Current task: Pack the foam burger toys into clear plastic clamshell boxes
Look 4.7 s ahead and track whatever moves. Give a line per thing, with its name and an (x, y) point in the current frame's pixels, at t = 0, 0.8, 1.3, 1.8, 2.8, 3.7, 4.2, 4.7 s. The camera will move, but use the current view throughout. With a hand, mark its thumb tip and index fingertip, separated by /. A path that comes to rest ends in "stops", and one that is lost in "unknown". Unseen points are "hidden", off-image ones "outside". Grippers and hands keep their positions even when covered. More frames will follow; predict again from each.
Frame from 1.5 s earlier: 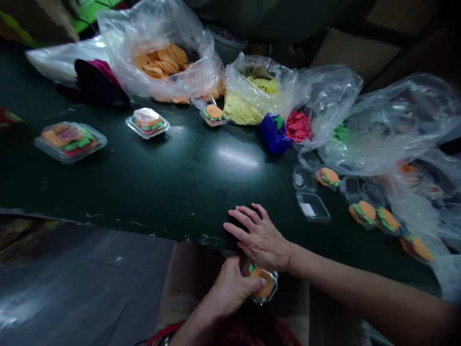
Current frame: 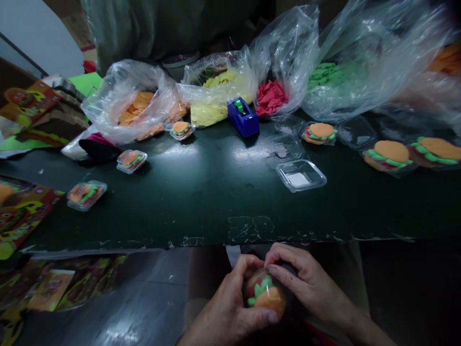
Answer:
foam burger in clear clamshell box: (265, 294) (269, 305) (274, 295) (309, 309) (315, 324) (264, 325) (207, 281) (210, 278)
left hand: (281, 323)/(268, 273) (268, 317)/(258, 285) unknown
right hand: (267, 266)/(269, 278) (273, 275)/(276, 283) (278, 300)/(267, 288) (324, 304)/(314, 301) (337, 310)/(338, 327) (267, 280)/(267, 287) (215, 234)/(214, 230) (201, 241)/(189, 229)

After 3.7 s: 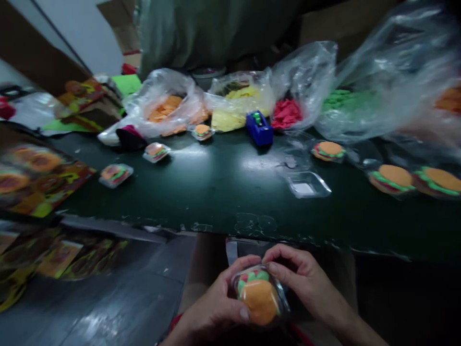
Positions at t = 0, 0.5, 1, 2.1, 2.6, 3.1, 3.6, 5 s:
foam burger in clear clamshell box: (259, 296) (212, 259) (214, 258) (219, 258) (218, 259) (217, 262) (241, 275) (228, 196)
left hand: (250, 317)/(256, 262) (213, 249)/(218, 241) (219, 250)/(220, 242) (223, 253)/(229, 245) (217, 252)/(229, 244) (216, 263)/(224, 242) (234, 286)/(241, 252) (228, 188)/(229, 182)
right hand: (265, 261)/(264, 270) (223, 221)/(223, 218) (209, 228)/(199, 216) (195, 218)/(191, 209) (197, 220)/(193, 213) (212, 222)/(209, 209) (262, 275)/(263, 282) unknown

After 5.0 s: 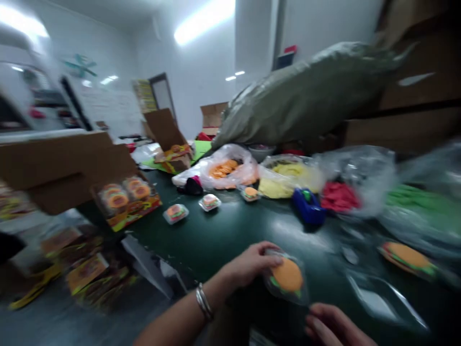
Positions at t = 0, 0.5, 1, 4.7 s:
foam burger in clear clamshell box: (286, 277) (304, 281) stops
left hand: (290, 268)/(286, 259) (315, 279)/(307, 251) (314, 285)/(305, 245) unknown

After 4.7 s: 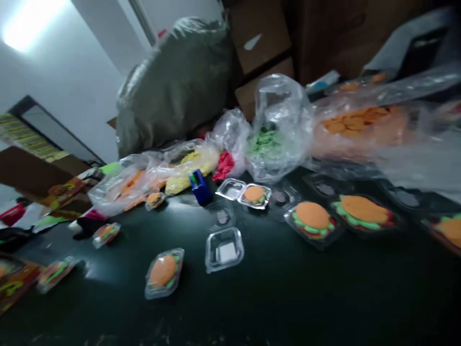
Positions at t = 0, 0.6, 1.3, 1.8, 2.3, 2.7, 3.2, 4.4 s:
clear plastic clamshell box: (224, 242) (224, 242) (166, 219) (166, 229) (166, 229) (166, 229) (160, 240) (167, 236)
orange foam bottom bun: hidden hidden hidden hidden (126, 193) (144, 219) (158, 245) (158, 245)
orange foam top bun: hidden hidden hidden hidden (123, 190) (130, 214) (147, 213) hidden

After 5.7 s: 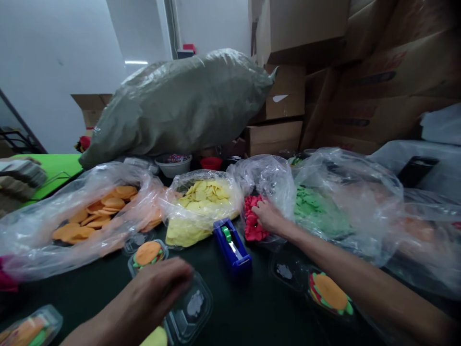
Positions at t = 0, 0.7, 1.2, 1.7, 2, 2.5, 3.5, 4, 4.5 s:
clear plastic clamshell box: (180, 317) (180, 317) (180, 317) (180, 317) (180, 317) (180, 317) (174, 309) (167, 297) (167, 297)
red foam tomato slice: (256, 207) (217, 313) outside outside outside outside outside hidden hidden
left hand: (194, 277)/(195, 286) (210, 325)/(213, 323) (148, 344)/(154, 320) outside/(143, 340) outside (138, 337)/(139, 342) outside/(159, 345) unknown
right hand: (249, 215)/(250, 212) (211, 339)/(208, 311) outside/(155, 323) outside/(145, 333) outside/(142, 340) outside/(149, 340) (244, 299)/(235, 301) unknown

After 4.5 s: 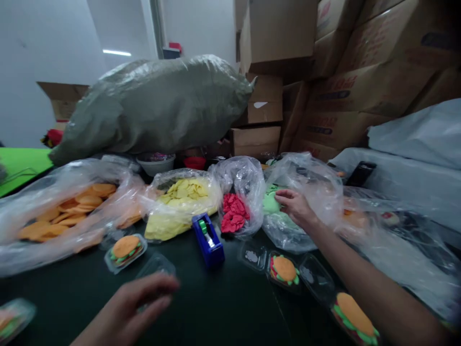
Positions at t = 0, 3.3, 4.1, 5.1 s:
clear plastic clamshell box: (153, 281) (153, 281) (162, 314) (162, 318)
green foam lettuce leaf: (272, 200) outside outside hidden
left hand: (171, 296)/(175, 286) outside outside/(95, 334) outside

